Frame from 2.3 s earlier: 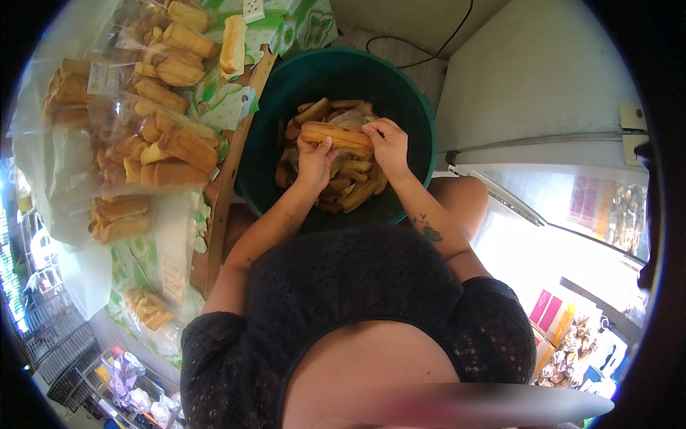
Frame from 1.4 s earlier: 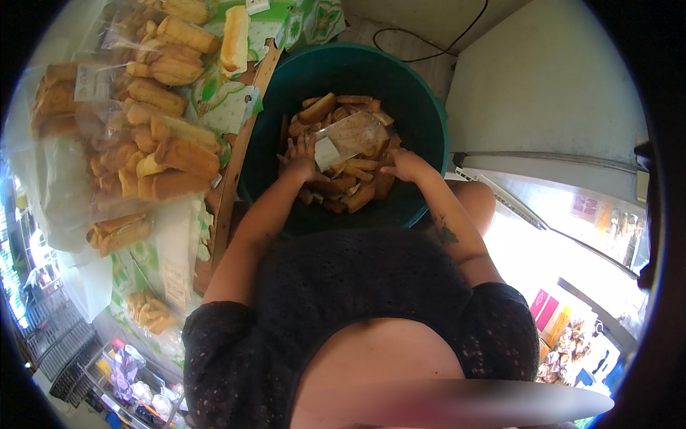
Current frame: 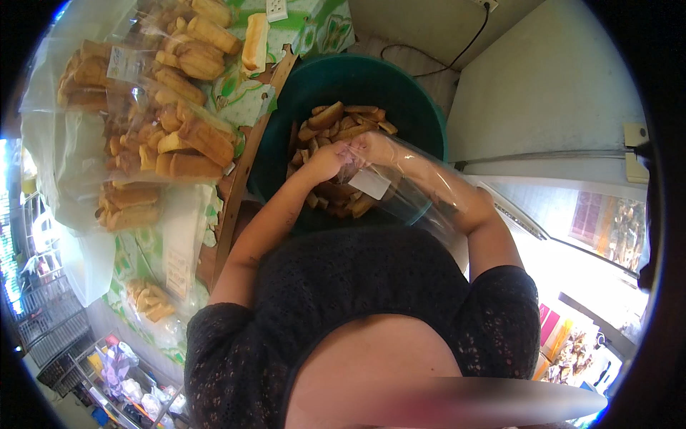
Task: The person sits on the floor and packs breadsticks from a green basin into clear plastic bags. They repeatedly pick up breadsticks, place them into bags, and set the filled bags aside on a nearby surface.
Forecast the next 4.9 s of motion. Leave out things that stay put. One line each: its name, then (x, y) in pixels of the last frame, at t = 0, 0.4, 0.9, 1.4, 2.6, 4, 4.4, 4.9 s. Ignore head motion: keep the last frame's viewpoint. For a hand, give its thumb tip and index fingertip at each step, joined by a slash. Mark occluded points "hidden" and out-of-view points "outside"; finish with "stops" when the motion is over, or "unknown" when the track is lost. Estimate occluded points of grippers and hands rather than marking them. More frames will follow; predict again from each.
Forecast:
clear plastic bag with white label: (402, 188) (388, 172) (338, 117) (330, 97) (362, 136) (345, 102) (338, 96) (343, 102)
left hand: (348, 159)/(351, 147) (336, 147)/(342, 116) (281, 132)/(278, 119) (267, 140)/(269, 126) (324, 150)/(319, 108) (280, 133)/(308, 127) (279, 131)/(306, 126) (286, 129)/(309, 126)
right hand: (349, 156)/(347, 154) (330, 151)/(334, 149) (401, 98)/(394, 100) (361, 138)/(362, 132) (328, 149)/(317, 141) (366, 163)/(362, 155) (387, 172)/(380, 166) (374, 173)/(376, 163)

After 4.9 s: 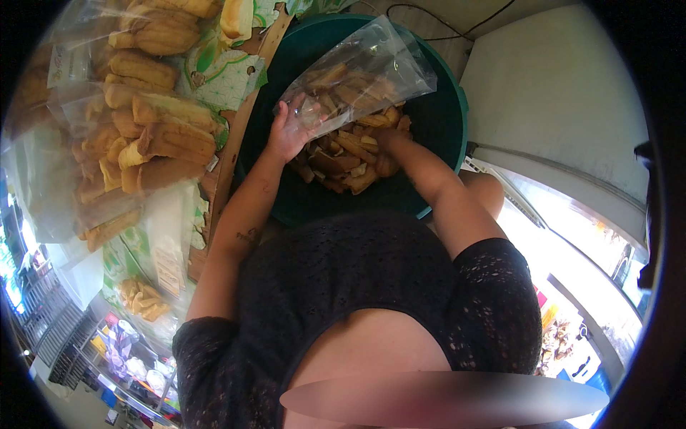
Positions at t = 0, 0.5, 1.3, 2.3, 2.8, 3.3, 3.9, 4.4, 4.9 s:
clear plastic bag with white label: (354, 80) (347, 63) (344, 64) (350, 77) (346, 74) (348, 77) (353, 75) (349, 73) (332, 59)
bunch of pale and brown breadsticks: hidden hidden hidden hidden hidden hidden hidden (392, 165) (402, 115)
left hand: (278, 101)/(305, 95) (271, 101)/(298, 92) (269, 99)/(298, 91) (273, 102)/(303, 93) (274, 103)/(302, 95) (275, 102)/(304, 95) (274, 103)/(302, 92) (271, 98)/(290, 86) (261, 99)/(281, 87)
right hand: (376, 144)/(377, 132) (385, 162)/(377, 156) (394, 158)/(390, 131) (346, 175)/(352, 147) (366, 137)/(362, 106) (344, 151)/(351, 135) (347, 180)/(353, 147) (388, 163)/(379, 143) (422, 111)/(376, 108)

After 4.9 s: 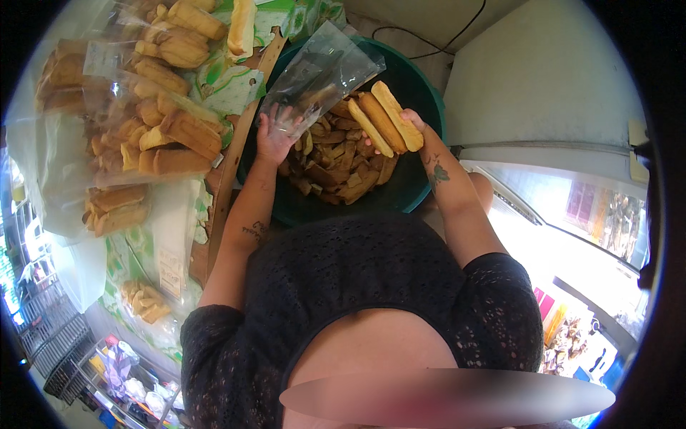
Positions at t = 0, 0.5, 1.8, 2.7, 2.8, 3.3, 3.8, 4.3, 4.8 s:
clear plastic bag with white label: (322, 77) (332, 98) (353, 108) (320, 85) (318, 85) (305, 104) (318, 94) (297, 98) (306, 97)
bunch of pale and brown breadsticks: (385, 119) (422, 93) (337, 126) (317, 103) (315, 102) (300, 116) (308, 107) (296, 116) (301, 113)
left hand: (260, 113)/(278, 104) (269, 113)/(287, 107) (287, 118)/(313, 106) (261, 118)/(290, 107) (259, 116)/(288, 105) (246, 133)/(277, 121) (253, 122)/(285, 113) (259, 136)/(282, 129) (258, 134)/(283, 127)
right hand: (401, 113)/(362, 116) (439, 103)/(392, 80) (360, 122)/(324, 102) (353, 161)/(352, 155) (331, 164)/(328, 157) (333, 186)/(330, 177) (330, 177)/(327, 166) (348, 105)/(351, 94) (329, 171)/(325, 161)

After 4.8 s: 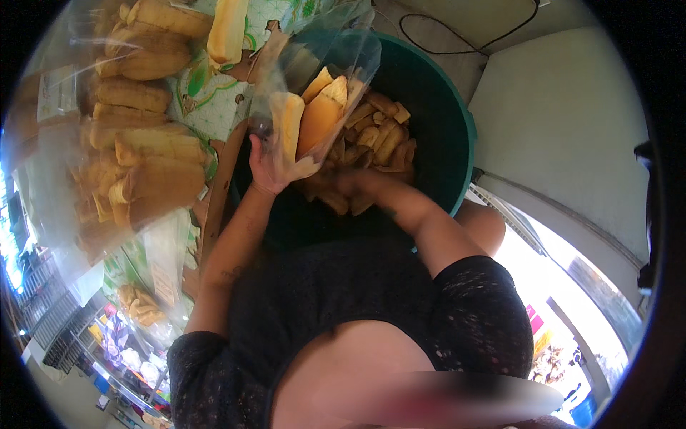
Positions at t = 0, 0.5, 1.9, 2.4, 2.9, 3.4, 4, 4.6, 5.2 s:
clear plastic bag with white label: (314, 97) (309, 99) (309, 98) (312, 93) (298, 92) (302, 91) (294, 98) (293, 98) (299, 93)
single thin breadstick: hidden hidden hidden hidden (373, 140) (357, 159) hidden hidden hidden
left hand: (256, 139)/(286, 129) (257, 139)/(290, 132) (274, 130)/(297, 126) (264, 128)/(294, 120) (265, 129)/(291, 119) (267, 130)/(291, 120) (268, 135)/(290, 125) (276, 133)/(290, 124) (277, 131)/(291, 123)
right hand: (334, 175)/(332, 162) (384, 100)/(387, 100) (338, 166)/(342, 159) (349, 182)/(352, 151) (372, 137)/(354, 130) (346, 160)/(355, 151) (346, 174)/(341, 156) (382, 185)/(380, 169) (377, 173)/(373, 157)

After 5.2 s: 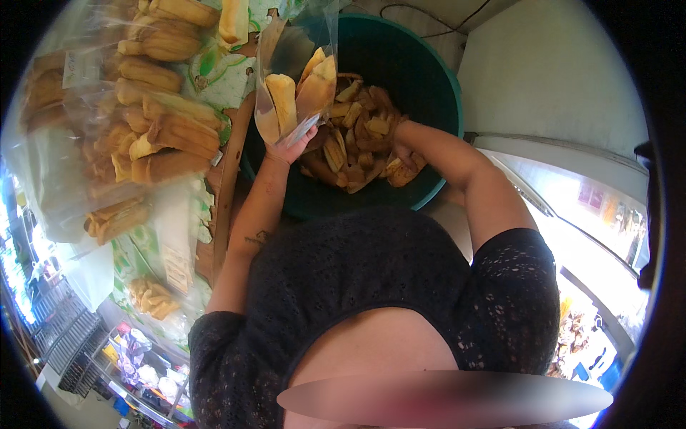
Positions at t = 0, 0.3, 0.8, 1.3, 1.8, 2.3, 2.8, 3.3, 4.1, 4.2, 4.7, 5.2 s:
clear plastic bag with white label: (297, 77) (296, 82) (299, 84) (319, 76) (343, 84) (359, 99) (344, 93) (346, 87) (324, 86) (314, 81) (316, 85) (318, 89)
bunch of pale and brown breadsticks: (300, 93) (300, 96) (301, 98) (313, 90) (324, 96) (338, 104) (339, 101) (322, 105) (320, 102) (314, 97) (317, 105) (320, 112)
bunch of browned breadsticks: hidden hidden (371, 158) (394, 107) (408, 56) (394, 91) (395, 97) (399, 77) (290, 97) (283, 93) (291, 96) (299, 100)
left hand: (280, 113)/(292, 105) (283, 115)/(294, 108) (283, 117)/(293, 108) (256, 110)/(288, 95) (261, 107)/(288, 88) (278, 112)/(300, 87) (270, 109)/(307, 88) (264, 109)/(301, 91) (269, 113)/(293, 96) (262, 110)/(286, 95) unknown
right hand: (377, 147)/(371, 134) (379, 158)/(377, 141) (379, 160)/(384, 144) (406, 110)/(373, 105) (434, 74)/(420, 35) (416, 116)/(393, 72) (410, 105)/(367, 62) (437, 71)/(425, 57) (433, 27)/(416, 34) (390, 55)/(385, 68) (395, 148)/(393, 133) (360, 170)/(363, 154)

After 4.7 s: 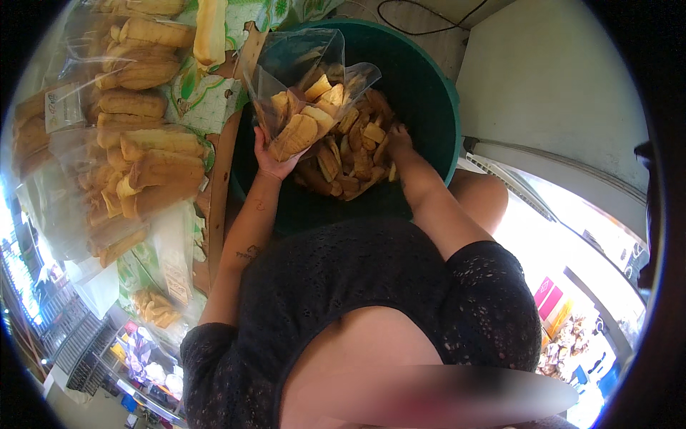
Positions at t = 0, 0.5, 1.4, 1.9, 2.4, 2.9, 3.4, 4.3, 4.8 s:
clear plastic bag with white label: (305, 95) (307, 99) (318, 99) (309, 95) (316, 95) (318, 88) (317, 90) (341, 120) (322, 119)
bunch of pale and brown breadsticks: (307, 116) (311, 123) (315, 122) (309, 118) (314, 121) (315, 113) (312, 112) (307, 108) (293, 105)
bunch of browned breadsticks: (280, 108) (288, 111) (290, 108) (284, 103) (286, 108) (283, 109) (293, 101) (300, 140) (283, 143)
bunch of wide golden breadsticks: hidden hidden hidden hidden hidden (353, 195) (411, 131) (379, 150) (349, 140)
right hand: (393, 153)/(390, 137) (356, 176)/(360, 159) (355, 145)/(354, 131) (356, 172)/(352, 157) (353, 194)/(351, 176) (350, 205)/(350, 190) (422, 158)/(396, 130) (389, 157)/(339, 98) (378, 119)/(343, 94)

